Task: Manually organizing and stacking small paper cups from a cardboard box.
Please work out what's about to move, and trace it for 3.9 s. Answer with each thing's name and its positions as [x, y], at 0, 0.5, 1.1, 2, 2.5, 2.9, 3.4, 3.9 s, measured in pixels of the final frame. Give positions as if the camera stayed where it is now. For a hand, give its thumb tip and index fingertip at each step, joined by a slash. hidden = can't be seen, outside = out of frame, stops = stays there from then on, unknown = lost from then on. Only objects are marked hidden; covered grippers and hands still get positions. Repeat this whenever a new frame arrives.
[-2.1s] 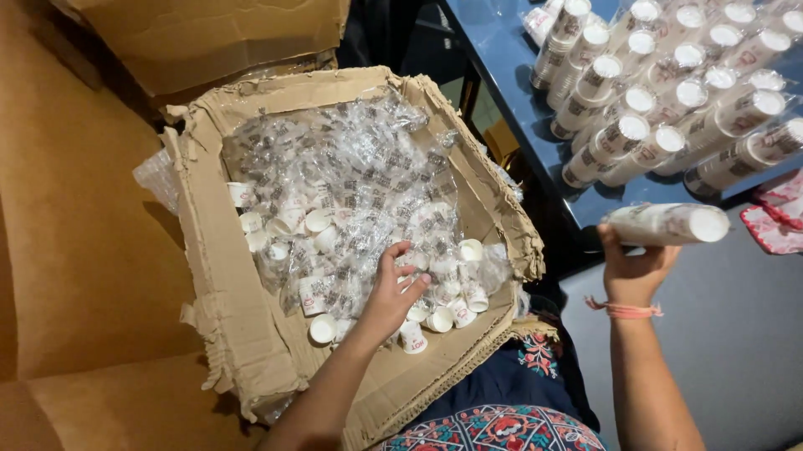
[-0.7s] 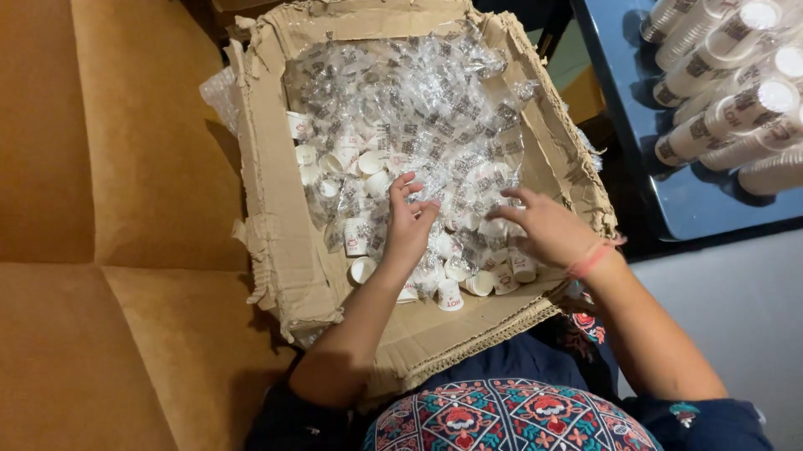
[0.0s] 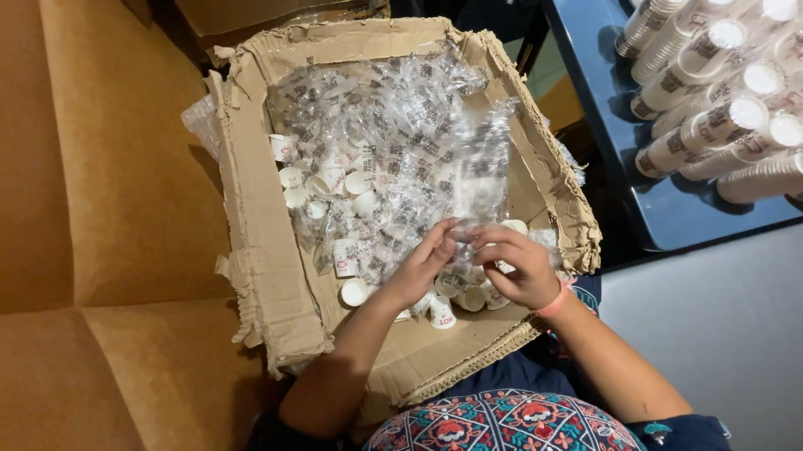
empty clear plastic sleeve: [479, 175] [445, 189] [445, 200] [457, 211] [488, 217] [492, 218] stops
left hand: [454, 246]/[461, 226] [437, 230]/[430, 226] [450, 250]/[438, 215] [462, 259]/[453, 218] [475, 281]/[471, 215] [464, 277]/[466, 221] [458, 273]/[470, 230] [463, 266]/[466, 230]
right hand: [489, 266]/[480, 260] [488, 262]/[486, 256] [467, 264]/[453, 240] [471, 254]/[467, 209] [500, 231]/[500, 223] [508, 231]/[508, 227] [512, 227]/[515, 223] [513, 225]/[515, 222]

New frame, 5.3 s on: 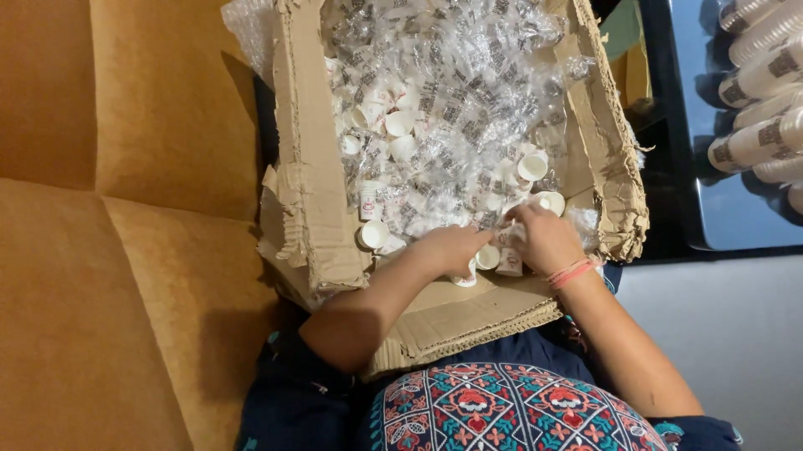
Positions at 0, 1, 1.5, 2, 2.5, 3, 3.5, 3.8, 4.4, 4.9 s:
empty clear plastic sleeve: [492, 219] [487, 214] [508, 197] hidden hidden hidden hidden hidden hidden hidden
stack of white paper cups: hidden hidden hidden [435, 120] [396, 136] [439, 109] [517, 95] [531, 92] [506, 116] [492, 131]
single white paper cup: hidden hidden hidden hidden hidden hidden [481, 119] [452, 126] [460, 128] [465, 140]
left hand: [471, 271]/[489, 241] [462, 261]/[463, 252] [483, 266]/[481, 236] [439, 150]/[412, 111] [392, 160]/[368, 131] [423, 126]/[410, 111] [471, 124]/[463, 109] [458, 136]/[438, 109] [466, 126]/[449, 115] [482, 148]/[457, 129]
right hand: [515, 235]/[509, 210] [501, 255]/[501, 240] [526, 211]/[533, 185] [434, 115]/[435, 69] [396, 171]/[377, 125] [437, 130]/[431, 98] [502, 111]/[514, 75] [518, 109]/[529, 68] [507, 133]/[506, 102] [506, 141]/[501, 117]

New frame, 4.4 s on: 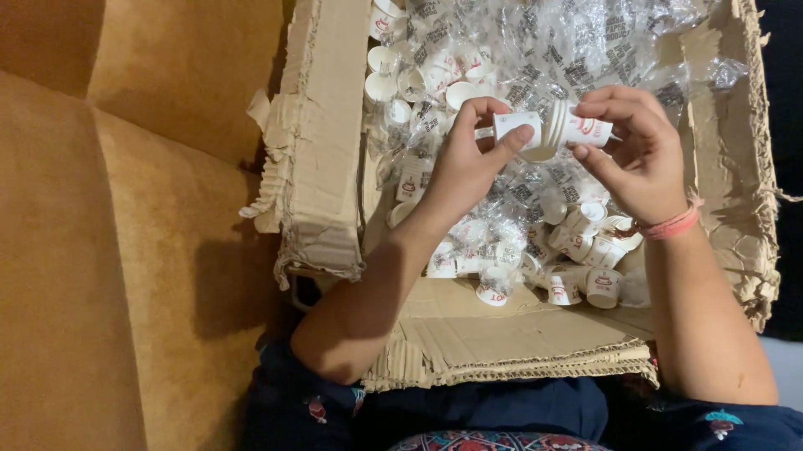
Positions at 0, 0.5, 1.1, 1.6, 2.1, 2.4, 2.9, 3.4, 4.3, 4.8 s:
stack of white paper cups: [580, 127] [557, 142] [564, 145] [542, 149] [545, 158] [537, 168] [515, 142] [440, 103] [417, 96] [448, 98]
single white paper cup: [517, 132] [520, 148] hidden hidden hidden hidden hidden hidden hidden hidden
left hand: [525, 131]/[507, 113] [539, 161]/[513, 132] [548, 167]/[523, 133] [533, 176]/[516, 120] [534, 176]/[524, 135] [539, 184]/[530, 135] [521, 164]/[499, 111] [424, 99]/[420, 87] [416, 90]/[405, 72] [445, 96]/[433, 76]
right hand: [575, 148]/[584, 110] [571, 158]/[573, 127] [585, 164]/[596, 114] [566, 175]/[579, 135] [546, 182]/[551, 145] [541, 188]/[539, 150] [560, 168]/[565, 125] [523, 184]/[510, 130] [474, 287]/[430, 252] [519, 176]/[496, 161]

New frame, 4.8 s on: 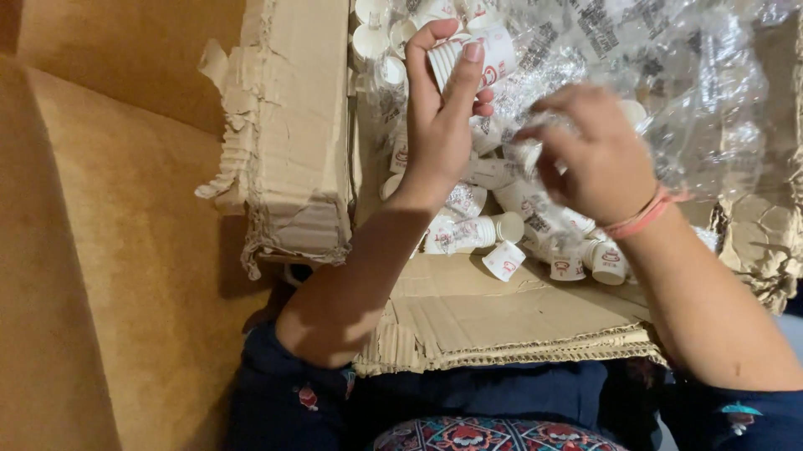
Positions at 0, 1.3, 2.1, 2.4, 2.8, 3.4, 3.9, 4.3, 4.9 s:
stack of white paper cups: [473, 59] [489, 65] [483, 61] [496, 74] [495, 80] [515, 97] [537, 113] [532, 103] [541, 118]
short stack of white paper cups: hidden hidden [602, 80] [590, 96] [627, 80] [624, 99] [607, 120] [608, 109] [607, 124]
left hand: [470, 56]/[457, 32] [487, 53]/[476, 32] [478, 52]/[467, 29] [490, 63]/[478, 38] [490, 65]/[479, 45] [510, 84]/[513, 70] [540, 106]/[540, 85] [540, 111]/[531, 80] [558, 146]/[552, 91]
right hand: [548, 151]/[523, 133] [517, 186]/[522, 163] [584, 115]/[595, 60] [591, 110]/[586, 72] [625, 101]/[623, 57] [611, 126]/[640, 76] [576, 142]/[609, 94] [586, 135]/[608, 89] [577, 148]/[590, 104]

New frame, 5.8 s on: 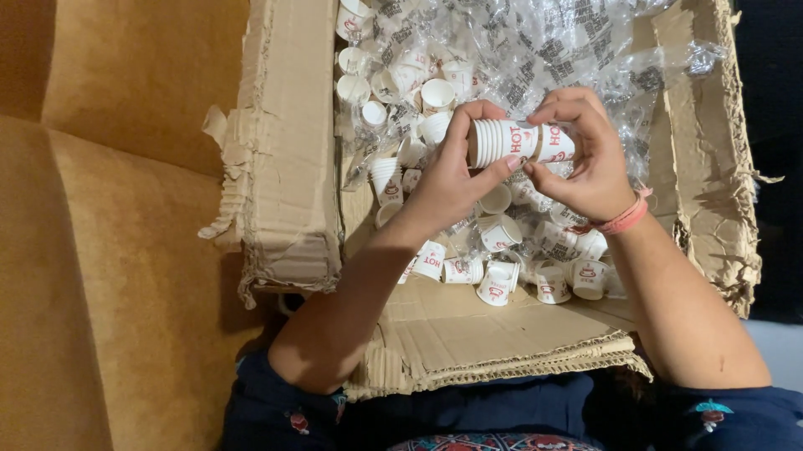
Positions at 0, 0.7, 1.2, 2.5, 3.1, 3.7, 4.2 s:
stack of white paper cups: [504, 142] [524, 139] [522, 140] [511, 147] [510, 151] [504, 152] [458, 112]
left hand: [515, 160]/[500, 114] [498, 156]/[498, 106] [507, 160]/[497, 102] [519, 172]/[495, 100] [516, 173]/[496, 102] [512, 172]/[496, 113] [471, 115]/[447, 80]
right hand: [527, 168]/[537, 120] [527, 167]/[547, 125] [525, 170]/[545, 128] [523, 173]/[535, 135] [521, 174]/[532, 136] [525, 175]/[533, 136] [535, 172]/[531, 124]

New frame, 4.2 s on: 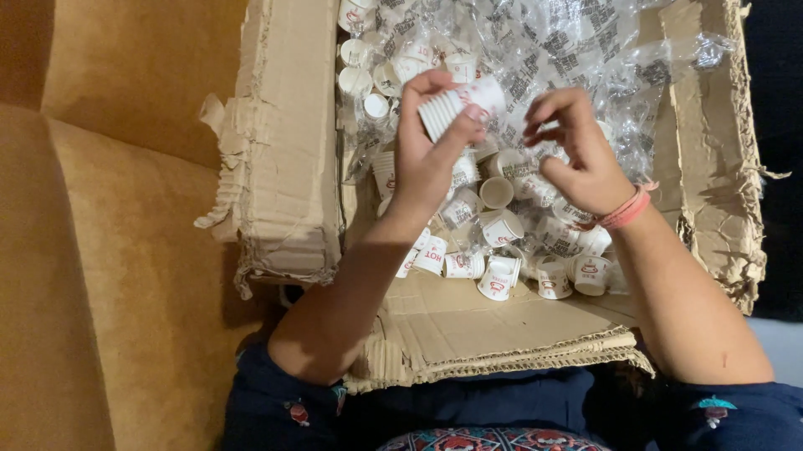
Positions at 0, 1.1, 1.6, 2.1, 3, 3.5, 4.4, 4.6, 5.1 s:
stack of white paper cups: [460, 108] [482, 125] [498, 145] [501, 144] [508, 141] [511, 145] [511, 140] [509, 136] [460, 96]
few nested white paper cups: [497, 193] [543, 135] [546, 146] [565, 142] [575, 134] [555, 148] [552, 134] hidden hidden
left hand: [474, 111]/[450, 75] [493, 130]/[474, 93] [520, 163]/[500, 111] [511, 161]/[494, 116] [523, 159]/[502, 113] [531, 166]/[513, 112] [524, 158]/[494, 96] [526, 158]/[491, 93] [475, 105]/[444, 81]
right hand: [538, 169]/[534, 120] [533, 164]/[560, 116] [531, 170]/[542, 123] [543, 164]/[551, 124] [551, 162]/[576, 118] [529, 168]/[546, 132] [557, 148]/[556, 117] [543, 156]/[537, 85] [487, 214]/[475, 165]

